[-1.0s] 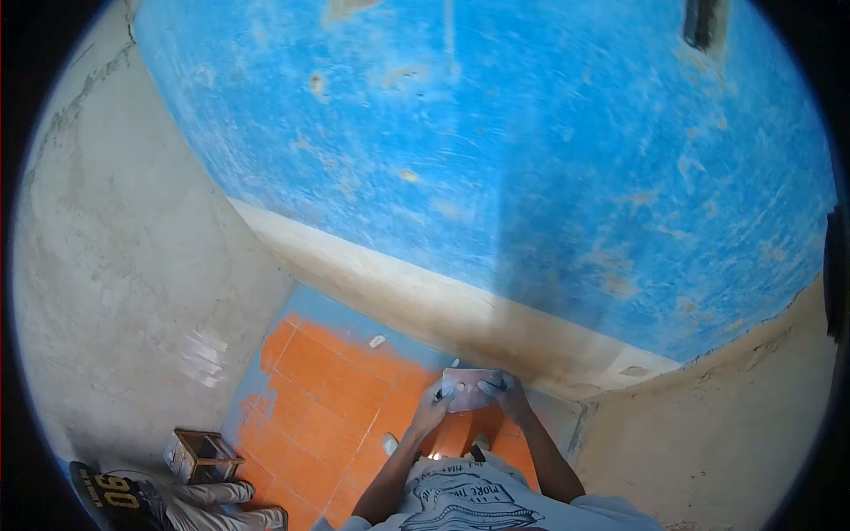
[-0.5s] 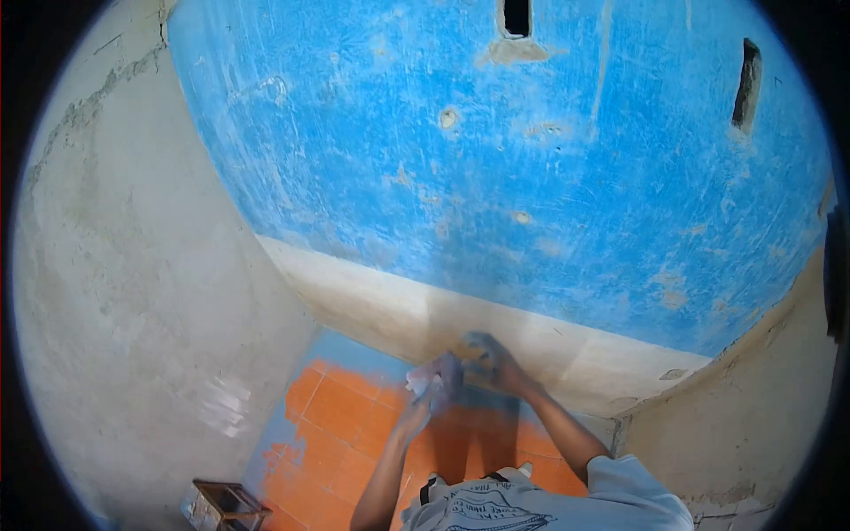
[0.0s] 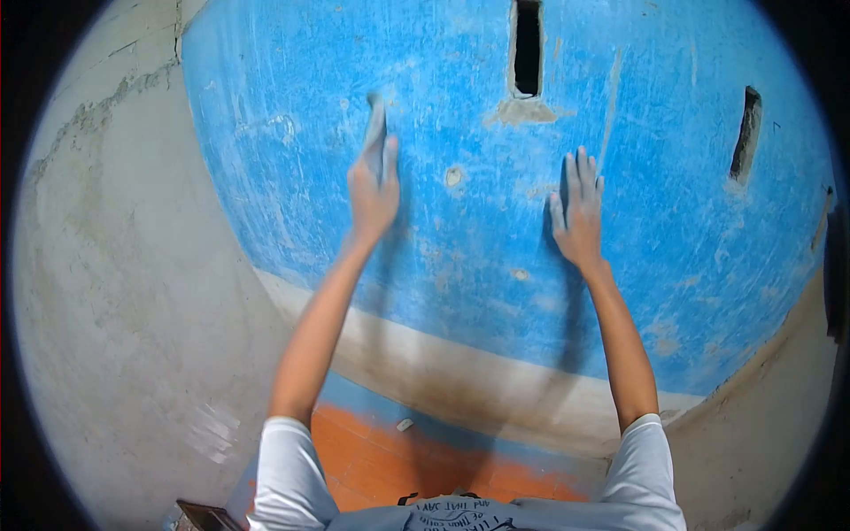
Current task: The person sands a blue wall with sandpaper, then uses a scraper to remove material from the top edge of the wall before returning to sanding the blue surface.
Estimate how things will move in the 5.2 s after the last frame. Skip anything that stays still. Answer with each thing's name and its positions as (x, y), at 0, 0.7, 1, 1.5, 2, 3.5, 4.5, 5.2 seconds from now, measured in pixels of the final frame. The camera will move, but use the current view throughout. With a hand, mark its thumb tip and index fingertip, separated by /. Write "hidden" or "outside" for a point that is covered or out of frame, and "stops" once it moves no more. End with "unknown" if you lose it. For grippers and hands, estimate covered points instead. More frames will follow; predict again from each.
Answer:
sheet of sandpaper: (376, 112) outside outside (432, 28) (444, 58) outside (445, 38) outside
left hand: (397, 138)/(381, 105) (468, 15)/outside (464, 15)/outside (462, 53)/(457, 16) (472, 85)/(465, 48) (471, 9)/outside (472, 66)/(469, 31) outside
right hand: (556, 193)/(572, 156) (550, 203)/(551, 165) (545, 176)/(553, 137) (536, 177)/(547, 139) (540, 184)/(546, 144) (540, 191)/(548, 150) unknown

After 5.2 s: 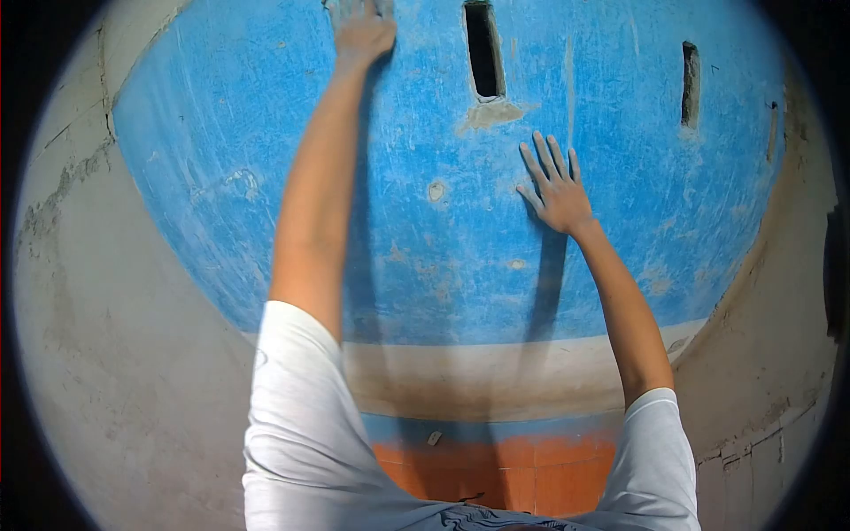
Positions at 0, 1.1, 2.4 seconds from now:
sheet of sandpaper: (353, 7) (394, 50) (435, 276)
left hand: (390, 4)/outside (424, 64)/(407, 29) (442, 294)/(440, 274)
right hand: (522, 186)/(523, 146) (531, 189)/(523, 150) (477, 279)/(489, 241)

